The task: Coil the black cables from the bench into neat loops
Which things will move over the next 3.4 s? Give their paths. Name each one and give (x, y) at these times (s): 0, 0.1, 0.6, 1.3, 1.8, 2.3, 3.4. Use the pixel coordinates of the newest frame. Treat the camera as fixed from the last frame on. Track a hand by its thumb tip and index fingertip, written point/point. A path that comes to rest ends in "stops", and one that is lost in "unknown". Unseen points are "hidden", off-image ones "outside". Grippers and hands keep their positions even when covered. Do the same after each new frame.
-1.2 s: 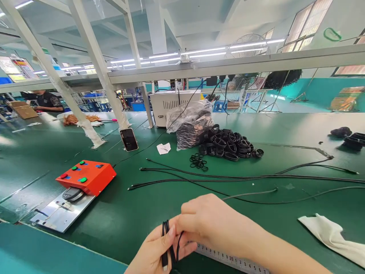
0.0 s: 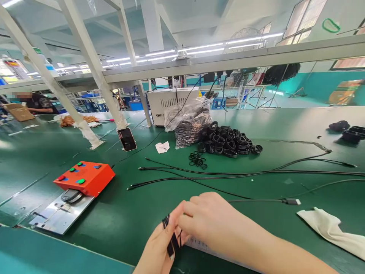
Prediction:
black USB cable: (172, 239) (176, 247) (134, 244) (148, 224) (166, 243) (152, 242) (153, 238)
left hand: (173, 213)/(182, 206) (180, 218)/(195, 220) (121, 211)/(136, 191) (142, 202)/(147, 187) (169, 220)/(184, 232) (158, 222)/(167, 209) (167, 236)/(176, 226)
right hand: (188, 225)/(190, 227) (188, 214)/(193, 218) (189, 194)/(179, 193) (192, 245)/(197, 250) (175, 199)/(187, 206) (163, 224)/(163, 244) (170, 250)/(167, 239)

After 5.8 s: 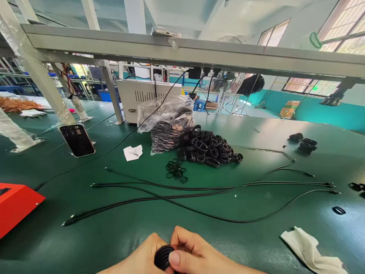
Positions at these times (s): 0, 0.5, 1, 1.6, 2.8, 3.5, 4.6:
black USB cable: (164, 257) (165, 260) (165, 266) (171, 270) outside (166, 237) (168, 234)
left hand: outside outside outside (179, 251)/outside (177, 235)/(187, 233) (175, 220)/(177, 225) (178, 224)/(179, 226)
right hand: (172, 254)/(175, 254) (172, 272)/(177, 267) outside (176, 271)/outside (177, 252)/(186, 272) (171, 220)/(183, 236) (174, 223)/(178, 236)

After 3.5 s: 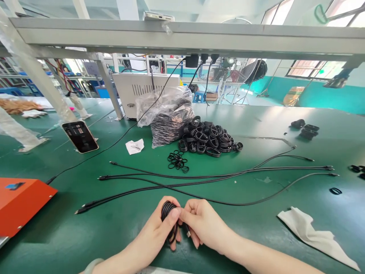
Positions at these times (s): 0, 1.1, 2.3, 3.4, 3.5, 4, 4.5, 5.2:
black USB cable: (170, 219) (172, 217) (174, 227) (173, 226) (175, 232) (176, 226) (176, 222) (166, 193)
left hand: (177, 204)/(180, 208) (181, 207)/(181, 210) (187, 243)/(186, 230) (180, 249)/(186, 220) (180, 254)/(188, 225) (179, 237)/(188, 222) (185, 241)/(187, 220) (173, 207)/(168, 180)
right hand: (174, 205)/(186, 218) (178, 207)/(181, 218) (184, 223)/(173, 212) (171, 211)/(183, 225) (173, 211)/(180, 226) (177, 205)/(187, 220) (178, 202)/(185, 222) (195, 176)/(197, 186)

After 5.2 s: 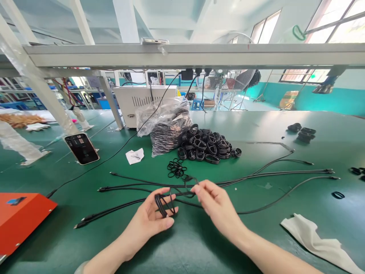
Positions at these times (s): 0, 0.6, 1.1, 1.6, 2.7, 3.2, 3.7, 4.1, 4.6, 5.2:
black USB cable: (167, 203) (175, 207) (175, 221) (203, 208) (177, 206) (164, 222) (148, 261) outside outside outside
left hand: (174, 218)/(168, 190) (161, 200)/(158, 180) (170, 212)/(166, 184) unknown
right hand: (195, 185)/(197, 195) (231, 166)/(226, 157) (186, 223)/(173, 211) (188, 178)/(193, 187) (177, 179)/(186, 188) (169, 240)/(162, 239) (182, 265)/(178, 271) (162, 250)/(158, 263) (150, 238)/(135, 235) outside

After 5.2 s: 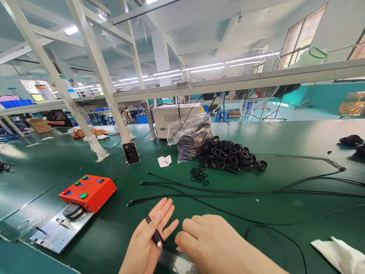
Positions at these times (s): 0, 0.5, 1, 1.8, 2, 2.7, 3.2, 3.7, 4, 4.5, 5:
black USB cable: (156, 234) (184, 260) (157, 258) (183, 264) (167, 257) (174, 188) (182, 201) (181, 200) (181, 201) (187, 208) (174, 197)
left hand: (159, 209)/(166, 197) (186, 223)/(207, 224) (166, 226)/(176, 207) (185, 227)/(204, 230) (176, 225)/(189, 229) (173, 173)/(178, 164) (183, 184)/(190, 176) (183, 184)/(190, 175) (185, 186)/(192, 178) (196, 197)/(206, 207) (179, 186)/(180, 196)
right hand: (189, 247)/(190, 251) (191, 210)/(199, 219) unknown

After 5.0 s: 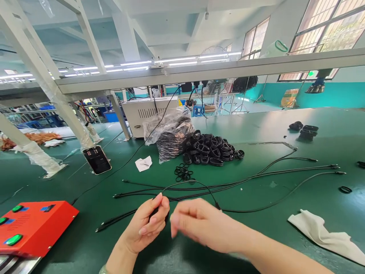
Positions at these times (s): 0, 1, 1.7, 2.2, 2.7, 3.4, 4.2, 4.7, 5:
black USB cable: (158, 212) (154, 204) (166, 214) (166, 218) (170, 218) (189, 201) (196, 197) (235, 204) (239, 199)
left hand: (162, 195)/(166, 208) (153, 185)/(159, 174) (174, 198)/(182, 212) (174, 202)/(181, 222) (180, 207)/(191, 203) (168, 193)/(179, 186) (178, 215)/(189, 194) (194, 230)/(199, 230) (197, 229)/(204, 224)
right hand: (174, 216)/(178, 230) (184, 228)/(193, 239) (180, 187)/(180, 201) (172, 211)/(173, 229) (178, 215)/(177, 231) (237, 167)/(229, 159) (226, 156)/(234, 140) (175, 217)/(172, 226) (178, 223)/(177, 220)

